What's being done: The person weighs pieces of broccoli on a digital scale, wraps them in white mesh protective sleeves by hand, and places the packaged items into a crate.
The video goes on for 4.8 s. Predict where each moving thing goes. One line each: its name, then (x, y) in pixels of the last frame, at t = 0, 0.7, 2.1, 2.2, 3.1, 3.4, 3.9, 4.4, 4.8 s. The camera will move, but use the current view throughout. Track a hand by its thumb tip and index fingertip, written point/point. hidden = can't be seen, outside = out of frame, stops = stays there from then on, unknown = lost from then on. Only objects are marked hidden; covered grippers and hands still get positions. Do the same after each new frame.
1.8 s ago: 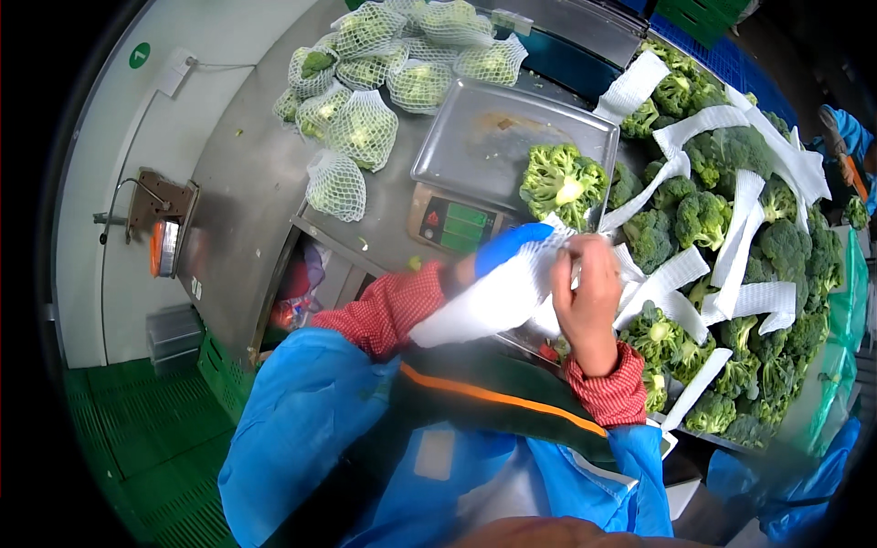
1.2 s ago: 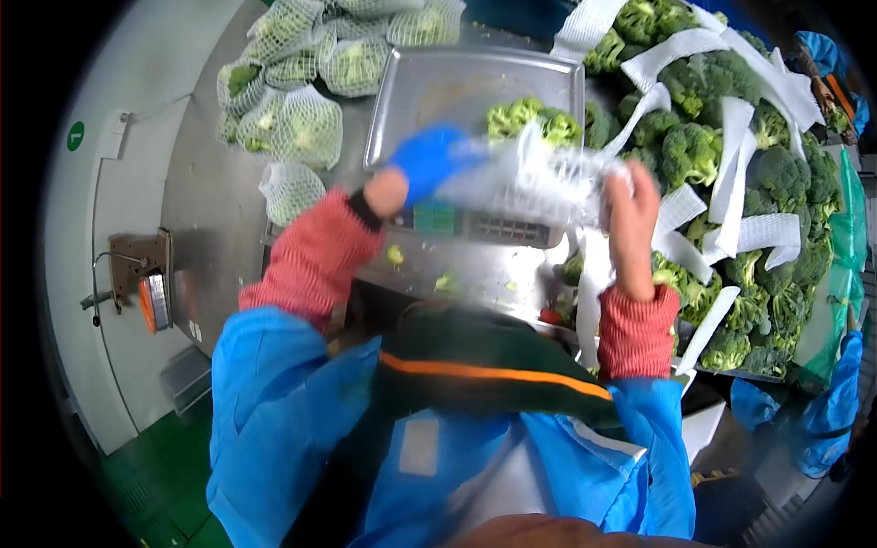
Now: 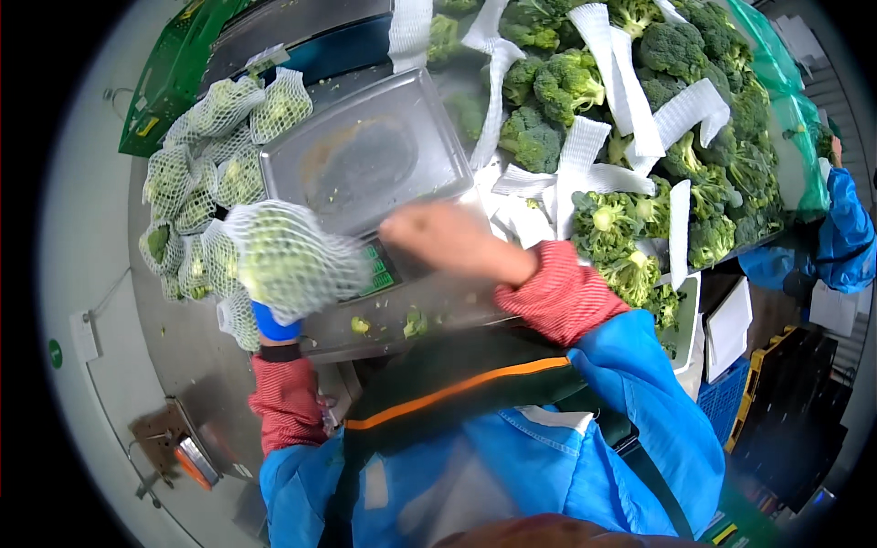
broccoli head: (285, 260) (223, 213) (251, 215) (251, 215) (251, 215) (251, 215) (251, 215) (251, 215) (258, 207)
white mesh sleeve: (295, 260) (223, 213) (251, 215) (251, 215) (251, 215) (251, 215) (251, 215) (251, 215) (258, 207)
broccoli head: (569, 85) (451, 93) (357, 189) (357, 189) (380, 182) (392, 252) (441, 309) (438, 200) (392, 240)
white mesh sleeve: hidden hidden (432, 312) (432, 328) (378, 172) (413, 235) (440, 303) (445, 195) (395, 236)
left hand: (253, 275)/(271, 252) (227, 230)/(207, 213) (437, 239)/(453, 230) (432, 243)/(450, 230) (332, 171)/(349, 169) (340, 216)/(366, 200) (380, 290)/(398, 263) (269, 214)/(231, 208) (260, 200)/(233, 197)
right hand: (399, 215)/(404, 206) (451, 144)/(456, 133) (454, 225)/(460, 218) (445, 257)/(452, 252) (420, 121)/(413, 141) (472, 143)/(450, 161) (486, 266)/(464, 255) (490, 212)/(466, 210) (439, 278)/(430, 222)

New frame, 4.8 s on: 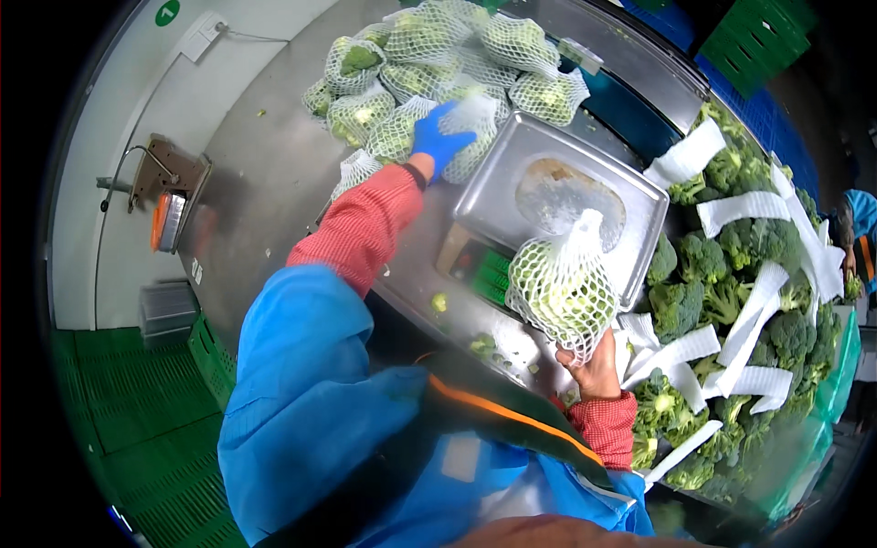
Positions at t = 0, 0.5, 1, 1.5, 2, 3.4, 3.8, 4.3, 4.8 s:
broccoli head: (467, 137) (309, 152) (318, 163) stops
white mesh sleeve: (467, 137) (309, 152) (318, 163) stops
broccoli head: (565, 290) (413, 178) (420, 197) stops
white mesh sleeve: (565, 288) (414, 176) (420, 197) stops
broccoli head: (677, 307) (677, 307) (686, 298) (683, 308) (612, 251) (608, 244) stops
white mesh sleeve: hidden hidden hidden hidden (696, 356) (660, 338) (630, 365) (533, 396) (586, 353)
left hand: (472, 134)/(452, 105) (297, 151)/(314, 140) (293, 159)/(274, 144) (530, 302)/(547, 291) (561, 352)/(572, 342) (646, 368)/(651, 356) (667, 334)/(668, 307) (586, 322)/(601, 326) (544, 330)/(551, 324)
right hand: (561, 344)/(582, 298) (441, 191)/(413, 202) (650, 288)/(681, 279) (700, 331)/(712, 320) (641, 279)/(650, 260) (686, 323)/(693, 325) (681, 343)/(700, 325) (607, 360)/(613, 359) (634, 342)/(627, 329)

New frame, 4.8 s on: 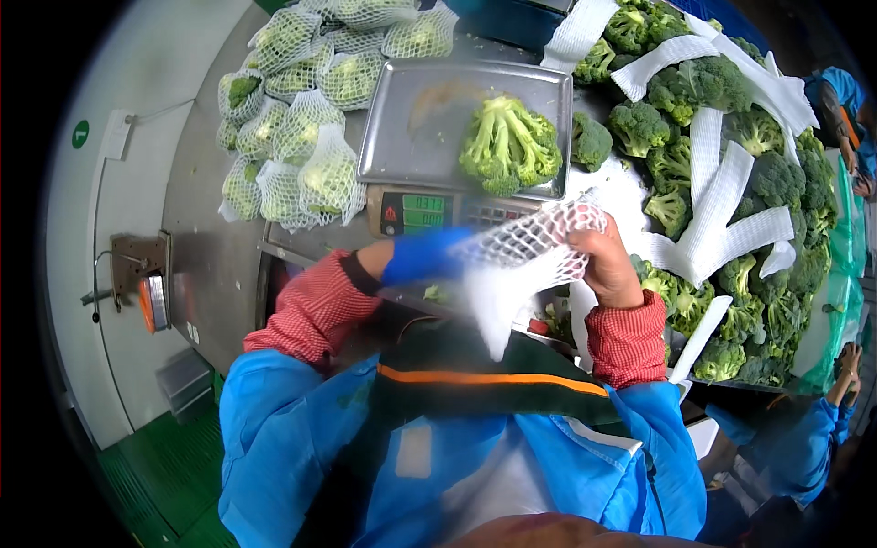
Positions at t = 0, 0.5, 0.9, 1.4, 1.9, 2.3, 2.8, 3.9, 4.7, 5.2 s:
broccoli head: (510, 144) (516, 181) (510, 298) (467, 216) (258, 137) (250, 146) stops
white mesh sleeve: (521, 260) (523, 161) (504, 287) (465, 207) (258, 134) (250, 145) stops
broccoli head: (655, 285) (655, 285) (655, 285) (655, 285) (655, 285) (641, 301) (574, 172) (495, 145) (495, 145) (503, 142)
white mesh sleeve: hidden hidden hidden hidden hidden hidden hidden (551, 293) (518, 295) (507, 136)
left hand: (477, 253)/(488, 245) (484, 112)/(504, 125) (464, 228)/(488, 221) (405, 177)/(430, 161) (252, 167)/(249, 155) (221, 167)/(211, 167) (457, 240)/(471, 227) (604, 245)/(604, 233) (495, 271)/(509, 243) (469, 98)/(478, 109)
right hand: (571, 233)/(558, 221) (592, 146)/(566, 149) (555, 251)/(530, 239) (502, 209)/(478, 201) (427, 205)/(426, 201) (640, 271)/(666, 260) (574, 186)/(606, 167) (612, 235)/(624, 223) (556, 278)/(536, 252) (565, 130)/(538, 138)

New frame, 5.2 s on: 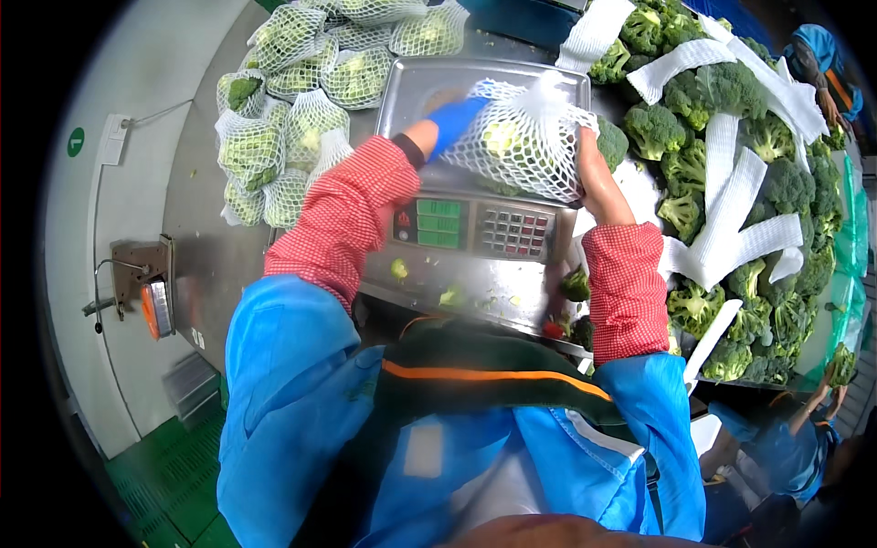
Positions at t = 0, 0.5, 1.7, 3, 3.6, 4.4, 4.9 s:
broccoli head: (521, 144) (526, 272) (196, 184) (215, 180) stops
white mesh sleeve: (523, 137) (528, 260) (196, 184) (215, 180) stops
small broccoli head: (658, 344) (658, 344) (658, 344) (568, 211) (503, 138) (488, 142) (508, 149)
small broccoli head: (610, 141) (610, 141) (610, 141) (610, 141) (590, 146) (568, 138) (568, 138)
left hand: (483, 97)/(491, 108) (465, 207)/(489, 202) (195, 174)/(204, 172) (543, 187)/(553, 173) (480, 136)/(467, 98) (475, 158)/(480, 102) (483, 164)/(515, 120)
right hand: (581, 131)/(554, 138) (560, 235)/(533, 227) (414, 220)/(414, 228) (625, 189)/(651, 169) (623, 156)/(613, 146) (485, 175)/(507, 174) (490, 204)/(499, 216)

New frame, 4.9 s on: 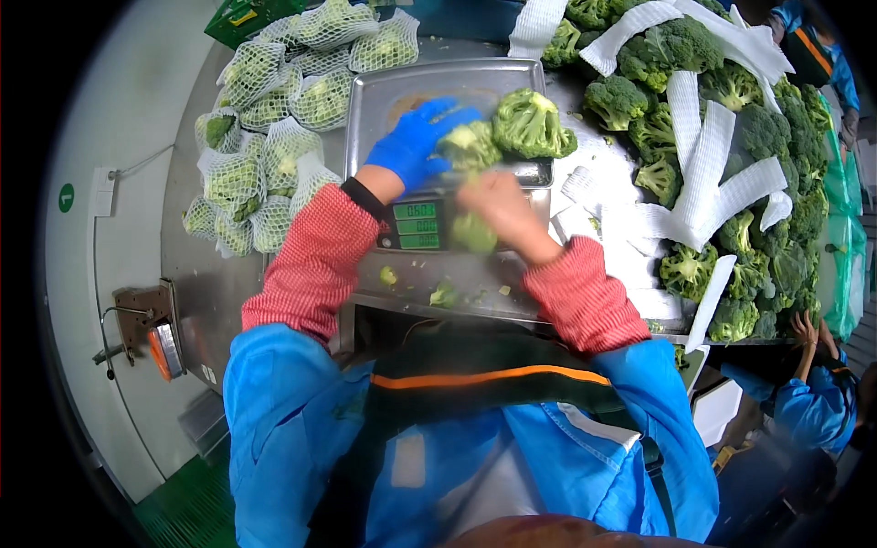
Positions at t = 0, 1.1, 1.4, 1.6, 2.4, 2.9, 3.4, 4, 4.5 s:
small broccoli head: (467, 145) (438, 127) (438, 127) (438, 127) (435, 152) (451, 138) (443, 141) stops
small broccoli head: (529, 123) (538, 137) (547, 139) (530, 122) (513, 123) (511, 137) (526, 151) stops
broccoli floret: (474, 229) (629, 203) stops
broccoli floret: hidden hidden (532, 190) (529, 286) (510, 287) (510, 287) (510, 287) hidden hidden
white mesh sleeve: hidden hidden hidden hidden hidden hidden (602, 170) (563, 242) (490, 280)
left hand: (448, 164)/(471, 116) (531, 147)/(556, 119) (530, 160)/(553, 133) (519, 139)/(546, 109) (453, 180)/(421, 141) (456, 160)/(443, 117) (477, 205)/(480, 178) (591, 196)/(592, 186) (530, 234)/(527, 211)
right hand: (458, 201)/(470, 212) (535, 148)/(554, 144) (535, 166)/(540, 173) (528, 243)/(531, 257) (517, 136)/(542, 120) (496, 160)/(518, 141) (593, 184)/(600, 176) (622, 194)/(643, 183) (548, 232)/(541, 241)

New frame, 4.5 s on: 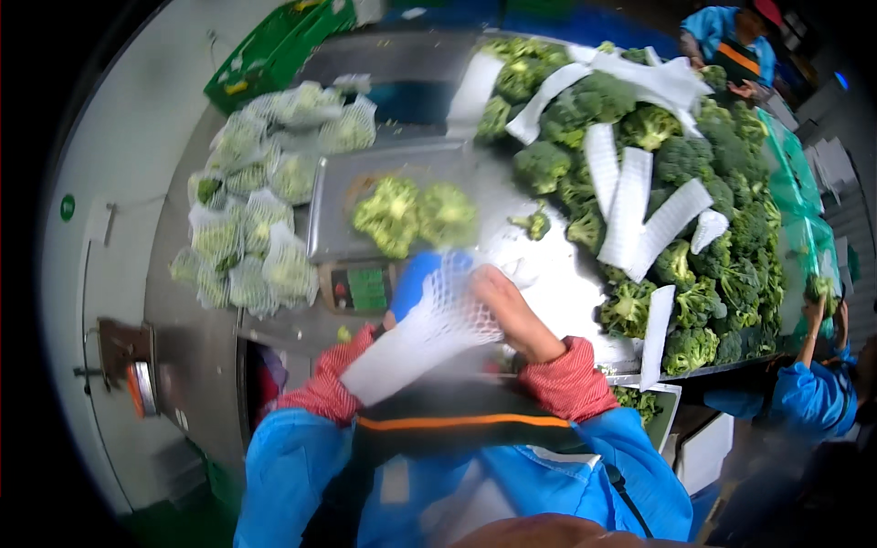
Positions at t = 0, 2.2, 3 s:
small broccoli head: (388, 214) (406, 371) (410, 189)
small broccoli head: (447, 215) (435, 358) (436, 187)
white mesh sleeve: (428, 329) (445, 345) (422, 194)
left hand: (465, 289)/(463, 270) (391, 313)/(428, 306) (376, 176)/(401, 165)
right hand: (473, 281)/(470, 291) (546, 271)/(518, 270) (448, 211)/(456, 198)

